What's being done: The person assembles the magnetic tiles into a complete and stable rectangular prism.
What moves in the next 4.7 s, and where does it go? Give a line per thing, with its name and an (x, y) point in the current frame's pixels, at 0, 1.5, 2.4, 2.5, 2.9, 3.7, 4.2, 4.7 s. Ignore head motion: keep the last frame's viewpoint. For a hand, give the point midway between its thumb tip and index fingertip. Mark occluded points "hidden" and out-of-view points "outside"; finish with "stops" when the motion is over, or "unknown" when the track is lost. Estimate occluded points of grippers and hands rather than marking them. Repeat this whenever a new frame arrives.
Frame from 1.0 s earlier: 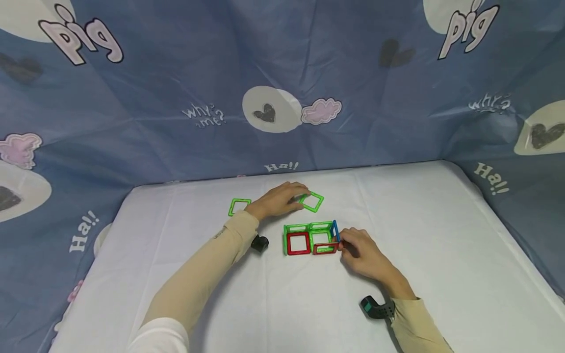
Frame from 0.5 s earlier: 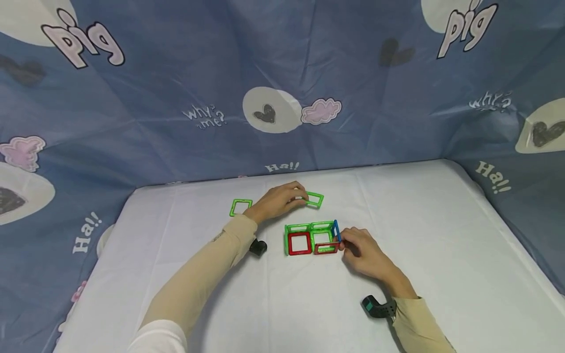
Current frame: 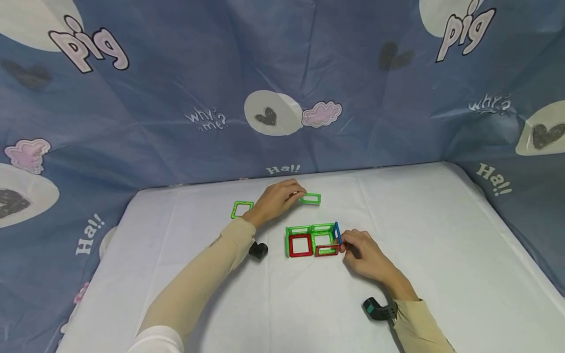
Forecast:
green square magnetic tile: (310, 199) (303, 210) (301, 222) (302, 227) (302, 233) (300, 241) (300, 244) (301, 248)
left hand: (300, 195) (290, 202) (288, 214) (288, 216) (290, 223) (286, 233) (286, 236) (287, 241)

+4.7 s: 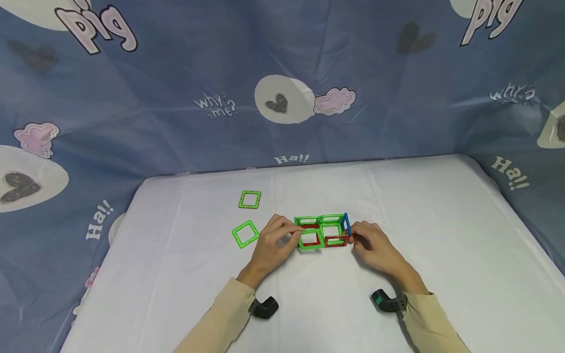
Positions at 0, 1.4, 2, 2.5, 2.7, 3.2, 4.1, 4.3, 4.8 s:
left hand: (297, 232) (299, 237) (300, 234) (303, 236) (303, 236) (302, 236) (300, 232) (295, 227) (275, 220)

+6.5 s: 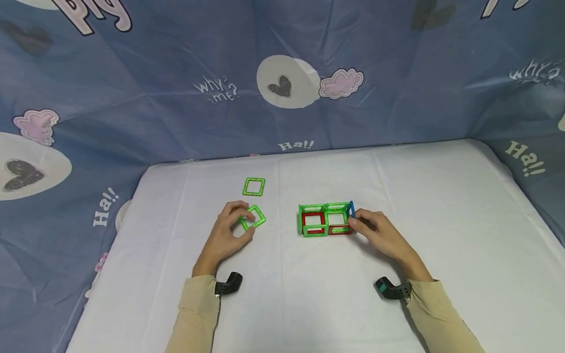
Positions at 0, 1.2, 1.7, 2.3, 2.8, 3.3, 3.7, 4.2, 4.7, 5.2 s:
green square magnetic tile: (252, 218) (255, 211) (265, 209) (278, 207) (294, 205) (304, 203) (313, 202) (322, 203) (331, 205) (344, 210)
left hand: (248, 225) (250, 220) (259, 219) (272, 217) (287, 215) (298, 213) (306, 213) (315, 215) (324, 216) (335, 221)

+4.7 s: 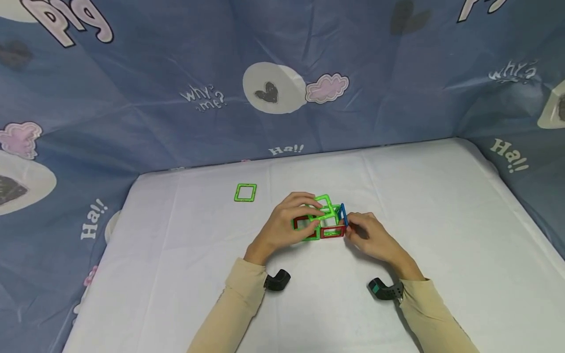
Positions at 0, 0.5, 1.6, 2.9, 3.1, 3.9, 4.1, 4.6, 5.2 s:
green square magnetic tile: (321, 208) (334, 212) stops
green square magnetic tile: (245, 192) (245, 192) (245, 192) (247, 192) (247, 192) (249, 192) (250, 191) (252, 189) (269, 186)
left hand: (314, 219) (325, 224) (314, 207) (246, 189) (246, 190) (248, 192) (249, 192) (251, 192) (263, 192)

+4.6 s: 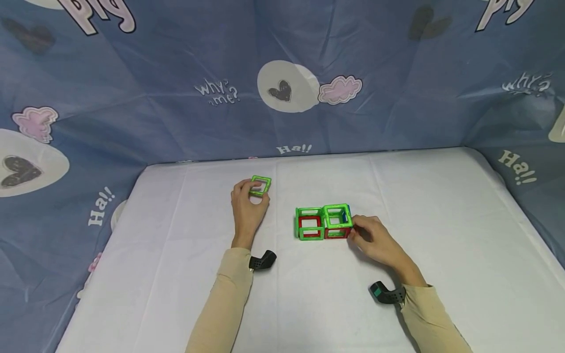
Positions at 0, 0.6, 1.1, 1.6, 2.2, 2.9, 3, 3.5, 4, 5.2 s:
green square magnetic tile: (260, 186) (276, 184) (293, 189) (296, 193) (304, 200) (306, 203) (309, 207) (312, 210) (312, 213) (313, 217)
left hand: (258, 189) (270, 190) (282, 197) (285, 199) (290, 204) (292, 210) (295, 211) (300, 216) (300, 219) (301, 222)

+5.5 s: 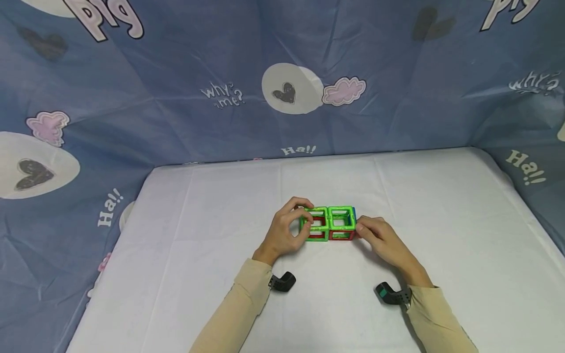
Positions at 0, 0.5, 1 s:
right hand: (351, 232) (350, 220) (345, 221)

